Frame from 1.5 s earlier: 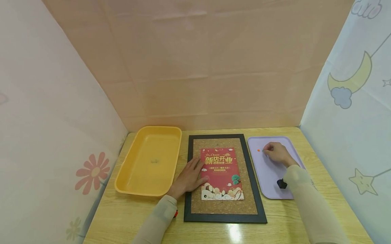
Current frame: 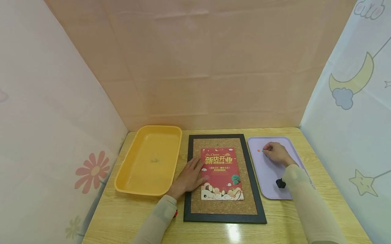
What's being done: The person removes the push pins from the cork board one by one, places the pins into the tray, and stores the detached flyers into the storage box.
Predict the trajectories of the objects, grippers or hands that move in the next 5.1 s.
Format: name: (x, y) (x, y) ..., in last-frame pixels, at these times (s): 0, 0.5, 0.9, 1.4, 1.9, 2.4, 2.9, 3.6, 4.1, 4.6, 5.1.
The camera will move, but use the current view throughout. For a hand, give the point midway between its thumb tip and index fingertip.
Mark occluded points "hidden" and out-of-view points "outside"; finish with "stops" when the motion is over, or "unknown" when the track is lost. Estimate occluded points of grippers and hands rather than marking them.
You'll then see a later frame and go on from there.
right hand: (269, 152) (268, 151) (270, 152) (268, 150) (254, 156) (240, 167) (231, 176) (218, 188) (212, 194) (210, 198) (209, 199)

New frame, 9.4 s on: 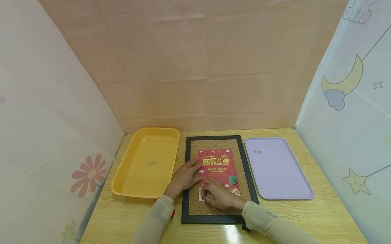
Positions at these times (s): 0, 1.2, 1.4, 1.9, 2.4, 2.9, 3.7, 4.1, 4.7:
black push pin: (203, 198) (204, 199) (205, 199) (207, 199) (213, 194) (221, 186) (239, 170) (252, 163) (266, 158)
right hand: (205, 201) (208, 203) (208, 204) (211, 203) (218, 198) (226, 189) (245, 173) (258, 166) (270, 161)

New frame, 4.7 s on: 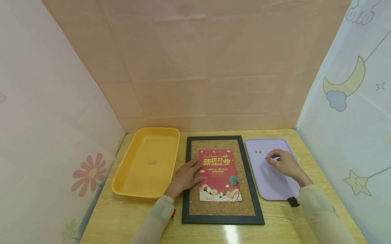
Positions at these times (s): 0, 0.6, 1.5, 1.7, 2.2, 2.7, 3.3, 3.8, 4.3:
right hand: (271, 161) (272, 155) stops

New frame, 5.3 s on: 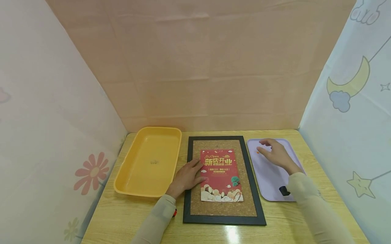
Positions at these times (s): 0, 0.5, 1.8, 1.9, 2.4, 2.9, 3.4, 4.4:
right hand: (263, 146) (245, 148) (217, 153) (215, 153) (210, 153) (207, 153) stops

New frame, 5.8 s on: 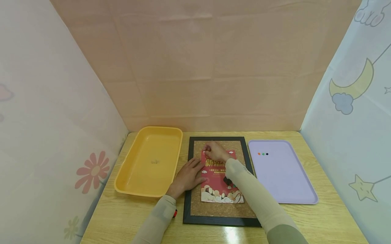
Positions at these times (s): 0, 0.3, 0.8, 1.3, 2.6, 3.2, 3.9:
white push pin: (204, 151) (204, 151) (204, 151) (205, 151) (208, 151) (217, 151) (234, 154)
right hand: (207, 153) (208, 153) (207, 153) (208, 153) (212, 154) (221, 155) (238, 157)

